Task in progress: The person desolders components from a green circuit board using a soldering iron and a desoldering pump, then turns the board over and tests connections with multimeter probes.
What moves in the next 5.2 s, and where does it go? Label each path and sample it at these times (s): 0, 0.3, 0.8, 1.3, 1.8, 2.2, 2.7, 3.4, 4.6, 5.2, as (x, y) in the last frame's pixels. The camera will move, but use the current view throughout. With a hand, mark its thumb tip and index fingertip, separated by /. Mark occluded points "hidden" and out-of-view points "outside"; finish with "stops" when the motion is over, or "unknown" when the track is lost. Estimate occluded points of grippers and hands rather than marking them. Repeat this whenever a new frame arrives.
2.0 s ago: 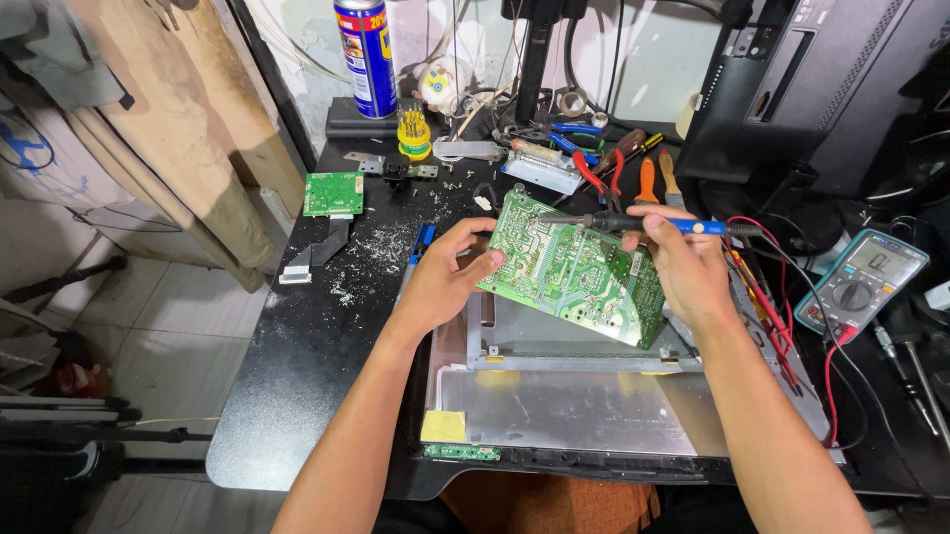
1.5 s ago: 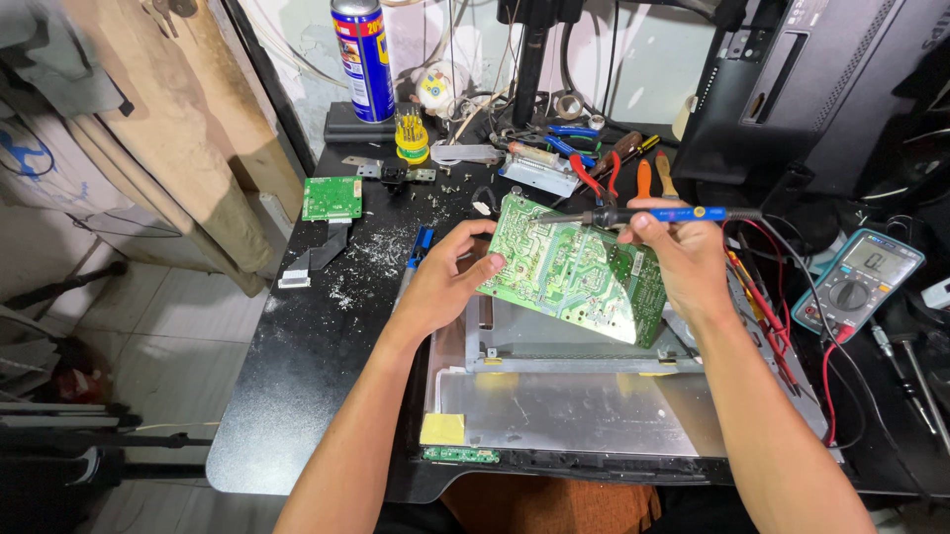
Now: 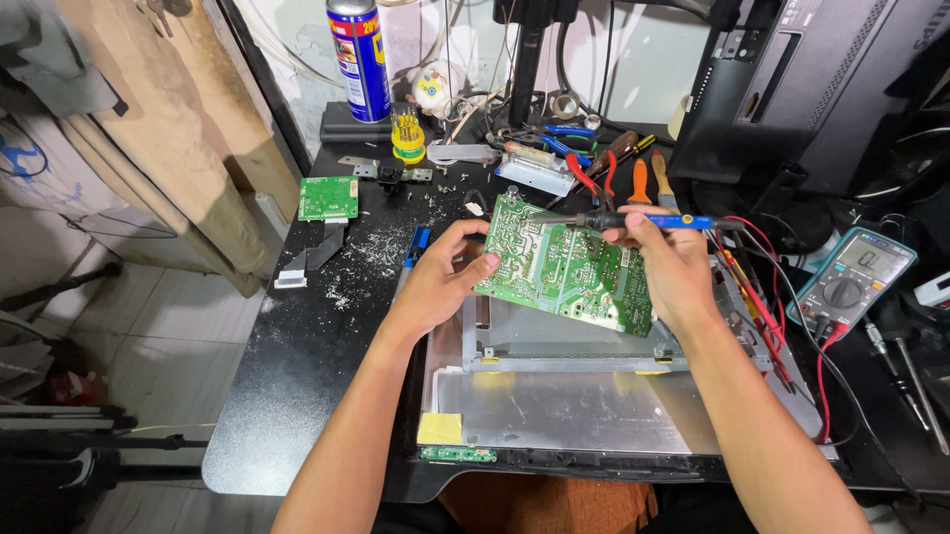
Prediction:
blue-handled soldering iron: (635, 221) (633, 223) (633, 218) (634, 260) (587, 303) (583, 304) (597, 301) (592, 305) (577, 303) (580, 296)
right hand: (634, 218)/(624, 209) (628, 222)/(620, 211) (629, 226)/(624, 208) (610, 247)/(630, 234) (574, 291)/(578, 285) (570, 293)/(572, 285) (589, 283)/(588, 279) (578, 292)/(585, 285) (568, 299)/(565, 287) (569, 292)/(573, 279)

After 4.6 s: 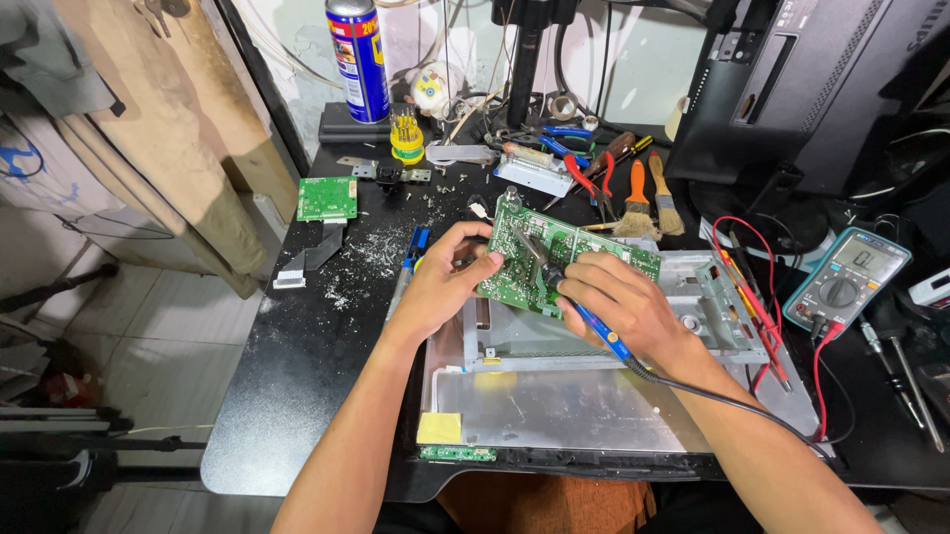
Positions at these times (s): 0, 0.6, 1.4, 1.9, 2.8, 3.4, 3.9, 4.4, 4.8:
blue-handled soldering iron: (576, 303) (579, 296) (573, 303) (600, 293) (590, 303) (581, 300) (596, 295) (604, 293) (593, 301)
right hand: (566, 299)/(564, 287) (568, 292)/(571, 279) (566, 294)/(564, 285) (585, 284)/(592, 271) (577, 296)/(581, 284) (574, 297)/(572, 283) (583, 288)/(591, 274) (590, 288)/(602, 271) (579, 298)/(589, 284)

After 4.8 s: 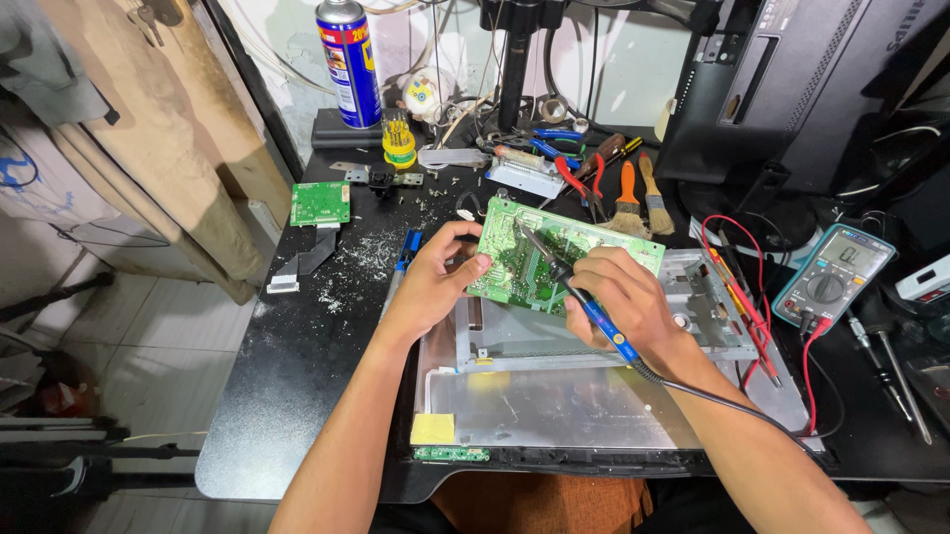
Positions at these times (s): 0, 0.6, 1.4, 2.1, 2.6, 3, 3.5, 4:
large circuit board with green and yellow sides: (564, 266) (561, 263) (563, 266) (567, 272) (569, 279) (412, 293) stops
blue-handled soldering iron: (583, 298) (570, 295) (581, 297) (651, 250) (742, 219) (724, 175) (777, 189) (658, 145)
left hand: (488, 260)/(486, 236) (488, 260)/(485, 235) (489, 260)/(488, 235) (491, 264)/(485, 240) (487, 244)/(475, 234) (522, 224)/(514, 221) (490, 268)/(484, 265) (534, 281)/(532, 278)
right hand: (569, 295)/(579, 281) (563, 296)/(566, 279) (569, 292)/(577, 278) (633, 241)/(658, 230) (712, 201)/(742, 186) (706, 175)/(726, 155) (784, 172)/(773, 167) (633, 145)/(642, 145)

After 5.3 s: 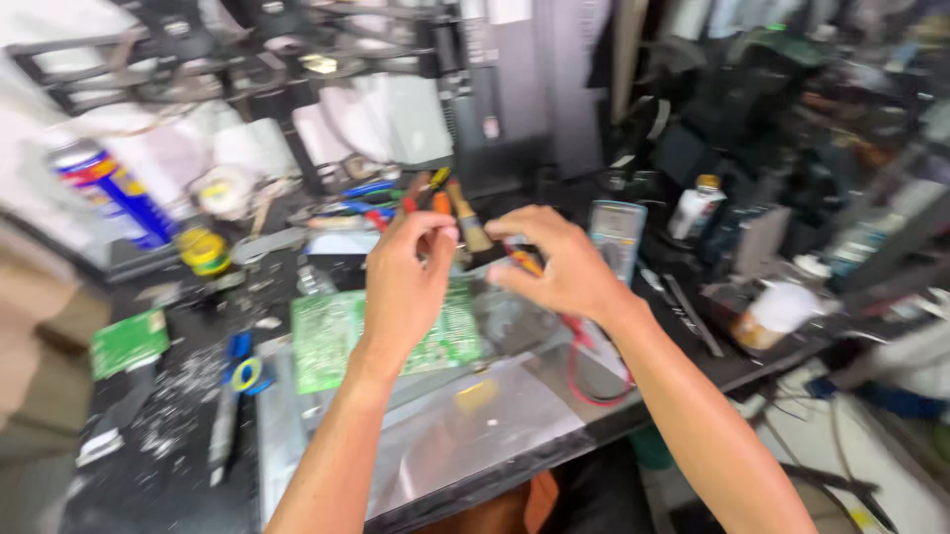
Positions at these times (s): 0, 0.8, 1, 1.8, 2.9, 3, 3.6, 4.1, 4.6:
large circuit board with green and yellow sides: (371, 334) (544, 280) (592, 226) (551, 234) (539, 242) (537, 240) (483, 240) (484, 257) (437, 270)
left hand: (450, 230)/(448, 222) (426, 214)/(401, 194) (470, 215)/(441, 176) (568, 310)/(508, 197) (545, 302)/(496, 211) (541, 302)/(492, 210) (494, 303)/(443, 215) (481, 321)/(447, 225) (441, 329)/(414, 239)
right hand: (500, 263)/(500, 225) (541, 341)/(546, 242) (570, 287)/(613, 187) (648, 224)/(635, 202) (716, 253)/(712, 238) (714, 253)/(710, 237) (589, 261)/(577, 250) (583, 248)/(585, 246) (589, 247)/(584, 238)

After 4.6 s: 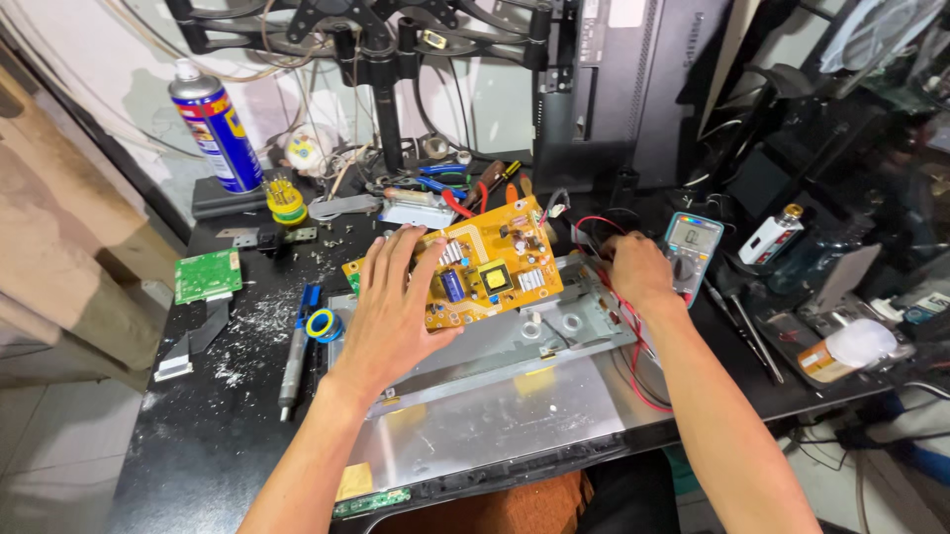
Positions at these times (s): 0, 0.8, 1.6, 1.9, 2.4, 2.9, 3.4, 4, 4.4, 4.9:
large circuit board with green and yellow sides: (457, 274) (440, 266) (439, 265) (439, 266) (430, 266) (430, 267) (432, 268) stops
metal tweezers: hidden (610, 213) (632, 223) (629, 201) (510, 227) stops
left hand: (457, 333)/(437, 241) (444, 325)/(414, 238) (442, 325)/(412, 237) (441, 323)/(406, 233) (442, 326)/(402, 241) (443, 326)/(407, 239) (450, 330)/(409, 241) (450, 332)/(413, 245) stops
right hand: (607, 259)/(602, 250) (612, 232)/(621, 216) (623, 247)/(639, 238) (616, 208)/(622, 191) (505, 233)/(507, 210) (521, 237)/(515, 216) (519, 239)/(515, 221) stops

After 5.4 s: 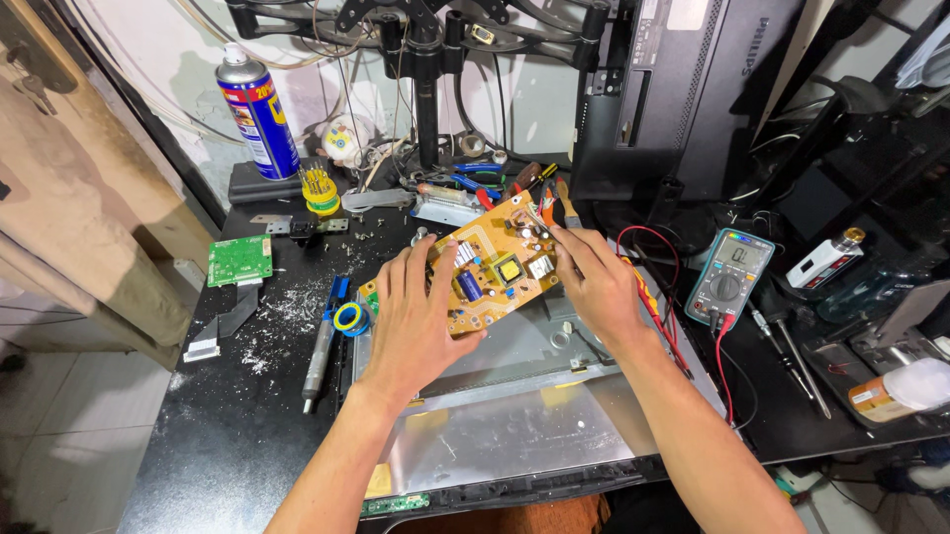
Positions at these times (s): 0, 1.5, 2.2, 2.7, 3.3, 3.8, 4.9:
large circuit board with green and yellow sides: (471, 271) (477, 275) (469, 274) (467, 273) (463, 271) (383, 219) (389, 241)
metal tweezers: (549, 233) (553, 230) (561, 243) (560, 243) (562, 239) (537, 277) (522, 203)
left hand: (478, 334)/(448, 244) (490, 342)/(454, 248) (479, 337)/(451, 246) (478, 337)/(446, 246) (477, 334)/(440, 242) (423, 281)/(332, 218) (321, 242)/(418, 218)
right hand: (557, 249)/(555, 229) (568, 250)/(562, 230) (564, 248)/(564, 232) (564, 250)/(564, 233) (572, 247)/(567, 231) (529, 271)/(526, 256) (529, 229)/(524, 209)

